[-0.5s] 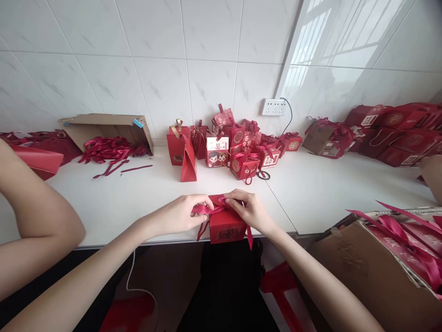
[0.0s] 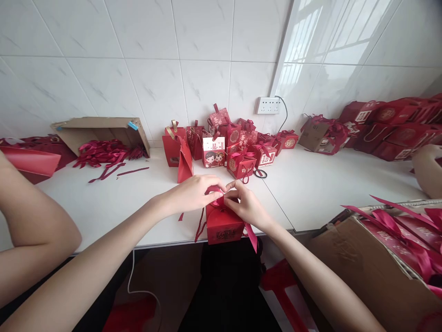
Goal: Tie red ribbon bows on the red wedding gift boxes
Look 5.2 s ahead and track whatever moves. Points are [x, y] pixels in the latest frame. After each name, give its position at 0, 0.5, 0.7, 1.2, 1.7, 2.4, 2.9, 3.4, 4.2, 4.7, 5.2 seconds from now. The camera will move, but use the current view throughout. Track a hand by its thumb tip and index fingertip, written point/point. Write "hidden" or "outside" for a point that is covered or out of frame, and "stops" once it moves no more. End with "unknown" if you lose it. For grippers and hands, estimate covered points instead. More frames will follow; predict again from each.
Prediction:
red gift box with cord handles: [224, 221] [225, 222] [224, 224] [223, 224] [222, 230] [222, 230] [224, 229] [220, 225] [212, 222] stops
red satin ribbon: [221, 199] [218, 201] [219, 203] [220, 201] [223, 206] [223, 208] [223, 206] [223, 204] [212, 206] stops
left hand: [221, 193]/[225, 195] [214, 193]/[216, 194] [216, 202]/[217, 202] [222, 202]/[225, 208] [220, 202]/[226, 209] [223, 202]/[226, 214] [227, 206]/[229, 212] [222, 201]/[226, 210] [201, 203]/[205, 209] [205, 211]/[203, 216] [205, 214]/[204, 219]
right hand: [225, 200]/[227, 194] [224, 202]/[229, 201] [225, 201]/[228, 201] [228, 199]/[227, 203] [229, 201]/[228, 203] [229, 205]/[225, 205] [229, 205]/[227, 203] [227, 210]/[226, 212] [230, 200]/[227, 206] [219, 209]/[234, 219] [221, 207]/[229, 215]

